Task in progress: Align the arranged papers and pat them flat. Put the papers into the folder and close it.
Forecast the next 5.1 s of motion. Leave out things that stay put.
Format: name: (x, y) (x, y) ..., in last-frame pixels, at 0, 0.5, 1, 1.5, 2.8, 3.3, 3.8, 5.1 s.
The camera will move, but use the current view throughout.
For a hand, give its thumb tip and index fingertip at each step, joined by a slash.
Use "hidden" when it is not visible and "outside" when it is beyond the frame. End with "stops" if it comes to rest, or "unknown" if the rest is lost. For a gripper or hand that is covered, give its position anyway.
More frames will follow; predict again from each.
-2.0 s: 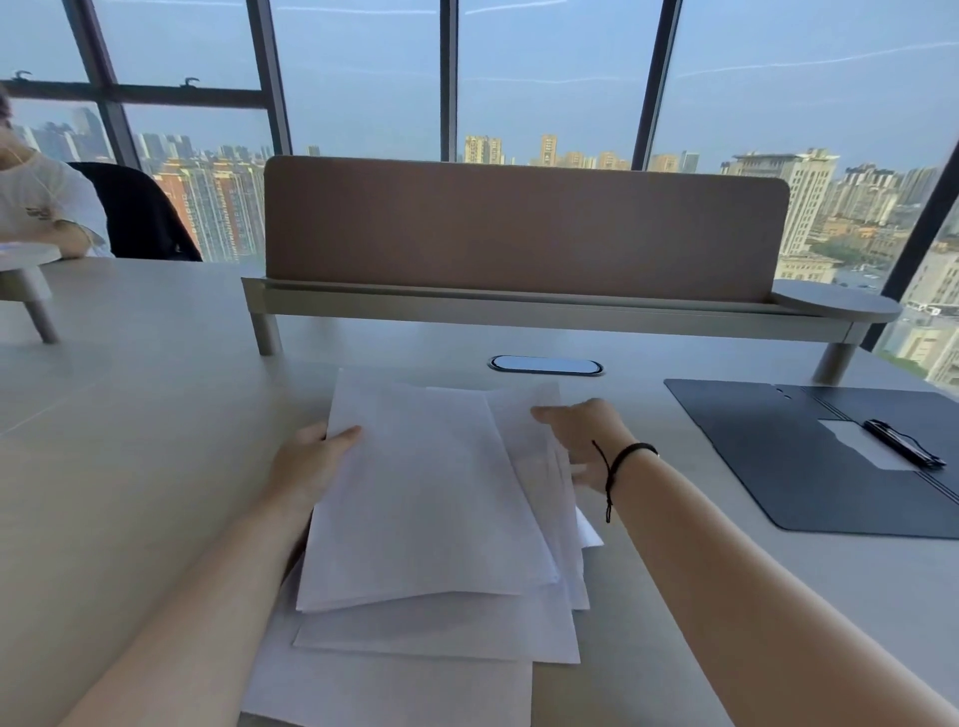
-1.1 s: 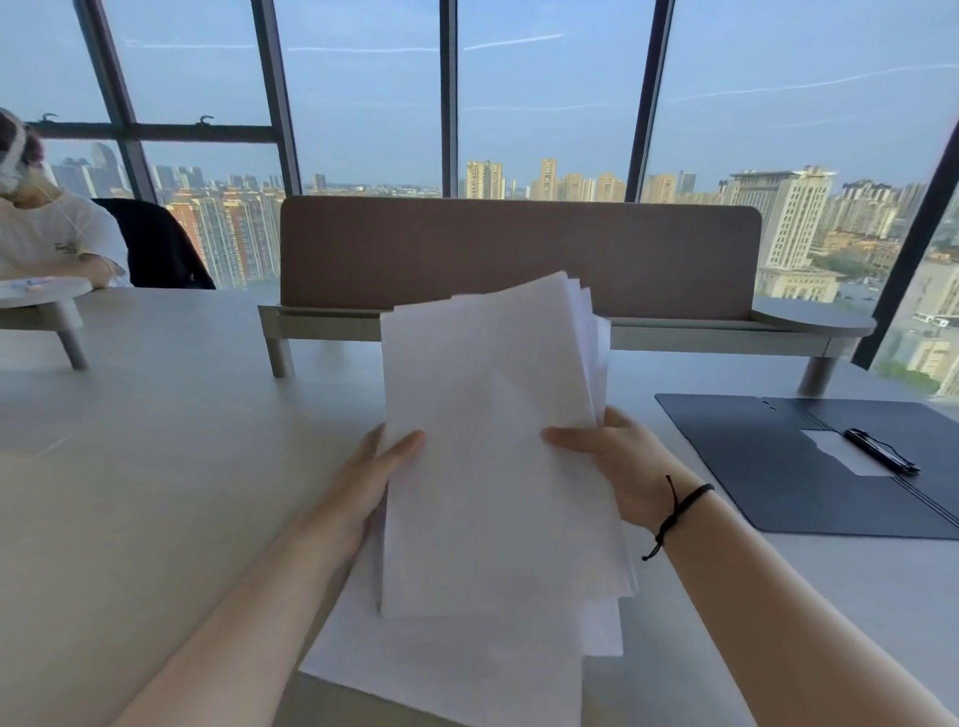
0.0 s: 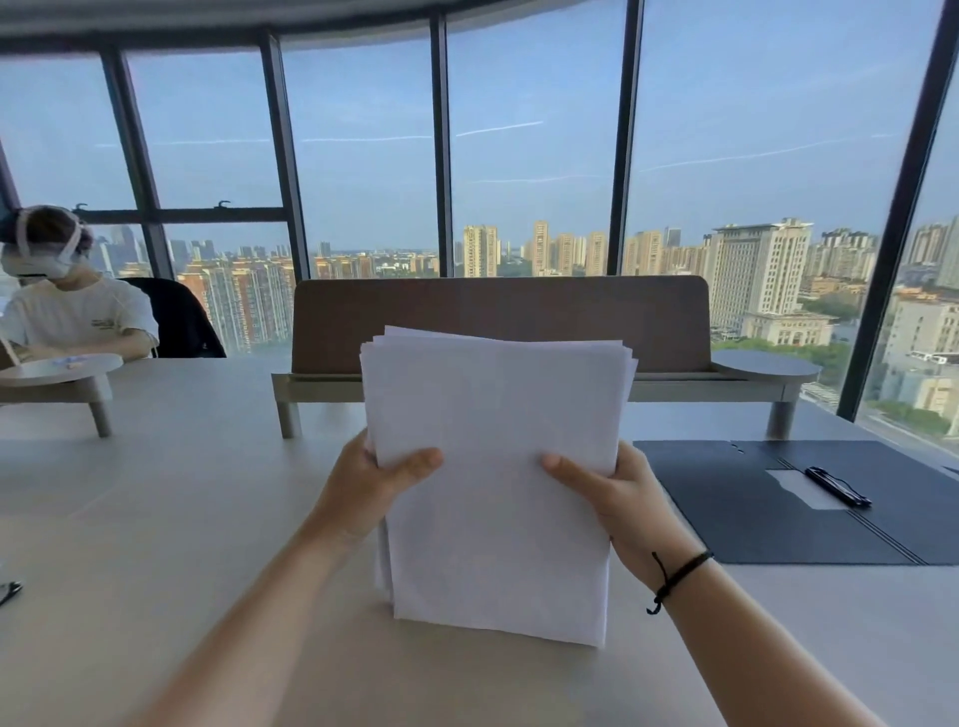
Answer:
stack of white papers: (498, 483) (500, 451) (505, 436) (496, 433) (494, 481) (495, 484) (498, 413) (681, 439)
black clip folder: (821, 499) (821, 499) (821, 499) (821, 499) (821, 499) (821, 499) (821, 499) (848, 509)
left hand: (447, 450)/(438, 421) (440, 420)/(452, 417) (458, 460)/(456, 457) (455, 507)/(459, 504) (424, 368)/(430, 347) (454, 476)/(456, 438) (459, 476)/(451, 461) (722, 501)/(674, 480)
right hand: (548, 460)/(543, 437) (548, 423)/(550, 414) (556, 443)/(547, 441) (546, 496)/(532, 498) (572, 350)/(567, 359) (544, 485)/(534, 471) (536, 472)/(534, 481) (720, 503)/(711, 512)

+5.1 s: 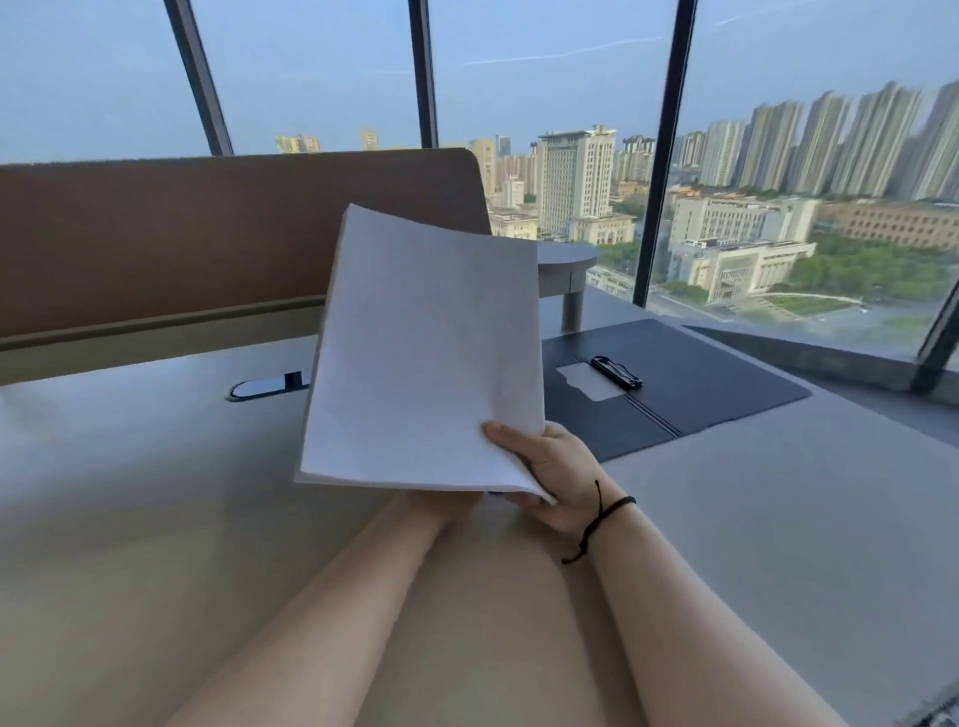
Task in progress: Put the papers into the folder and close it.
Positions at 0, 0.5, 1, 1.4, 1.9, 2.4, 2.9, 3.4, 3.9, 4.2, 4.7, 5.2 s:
stack of white papers: (432, 360) (407, 383) (274, 448) (91, 531) (108, 566) (159, 577) (246, 543) (285, 510) (285, 534) (286, 539) (278, 551) (298, 551)
black clip folder: (622, 393) (574, 418) (179, 695) outside stops
left hand: (492, 422)/(446, 407) (408, 514)/(404, 528) (34, 622)/outside outside (2, 573)/(69, 565) (33, 579)/(97, 571) (25, 550)/(100, 566) (136, 563)/(127, 562) (126, 539)/(97, 580) (104, 550)/(88, 579) (134, 552)/(89, 595) (143, 547)/(101, 581)
right hand: (480, 430)/(475, 441) (460, 451)/(457, 463) (341, 521)/(336, 528) (190, 590)/(194, 595) (193, 584)/(202, 582) (276, 518)/(260, 537) (325, 488)/(309, 502) (363, 478)/(347, 490) (356, 488)/(337, 499) (353, 490)/(339, 504) (345, 489)/(332, 510) (395, 490)/(385, 509)

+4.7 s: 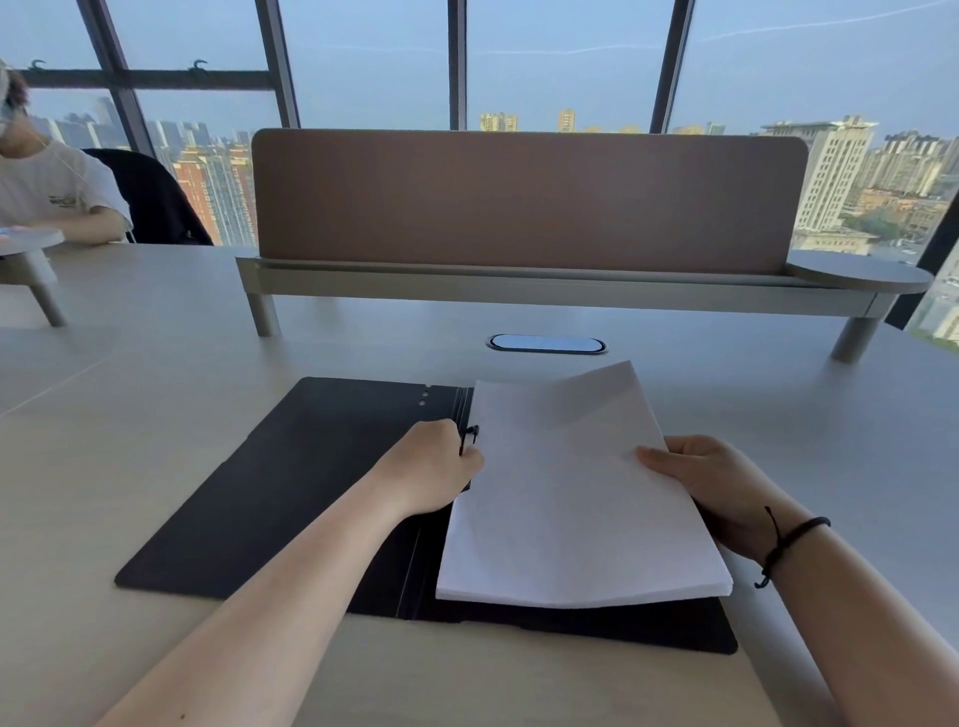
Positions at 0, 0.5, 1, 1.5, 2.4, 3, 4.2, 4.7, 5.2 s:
black clip folder: (435, 507) (435, 507) (435, 507) (435, 507) (433, 502) (645, 568) (628, 512) (634, 502) (814, 501)
left hand: (468, 448)/(445, 469) (474, 447)/(451, 462) (479, 449)/(448, 462) (457, 482)/(453, 472) (276, 460)/(236, 448) (716, 407)/(656, 347) (559, 482)/(541, 450) (567, 455)/(545, 427) (708, 481)/(692, 450)
right hand: (638, 455)/(619, 469) (673, 471)/(657, 485) (639, 473)/(673, 497) (531, 539)/(526, 512) (534, 548)/(537, 539) (582, 568)/(586, 569) (555, 554)/(563, 501) (562, 561)/(577, 501) (736, 510)/(761, 515)

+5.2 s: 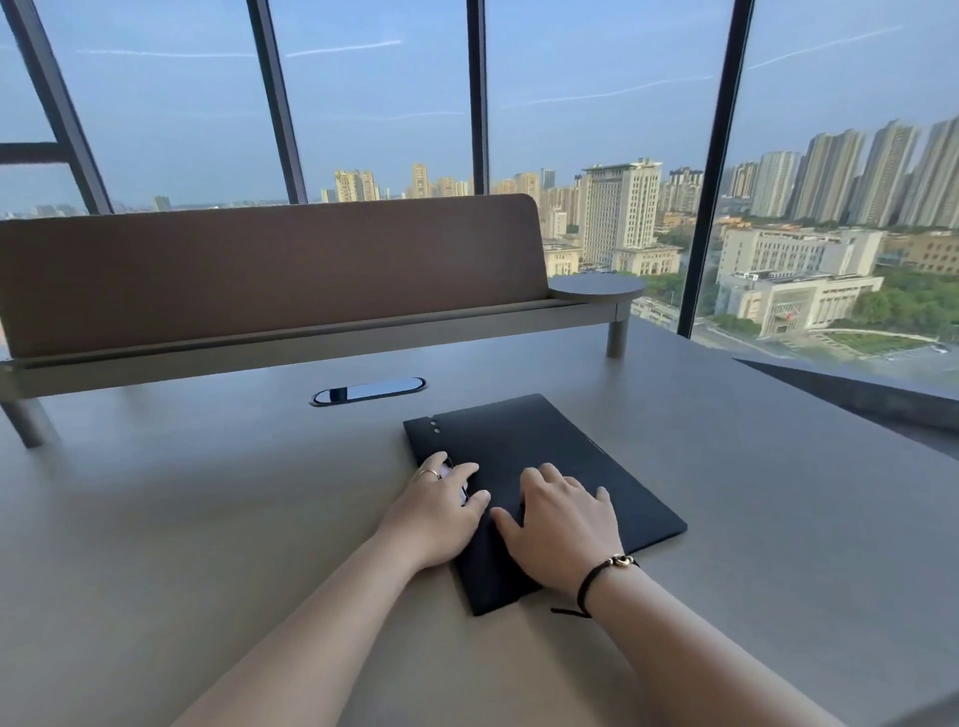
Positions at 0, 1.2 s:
black clip folder: (527, 483) (674, 395)
left hand: (484, 486)/(477, 462) (647, 395)/(625, 400)
right hand: (496, 506)/(524, 504) (672, 396)/(686, 408)

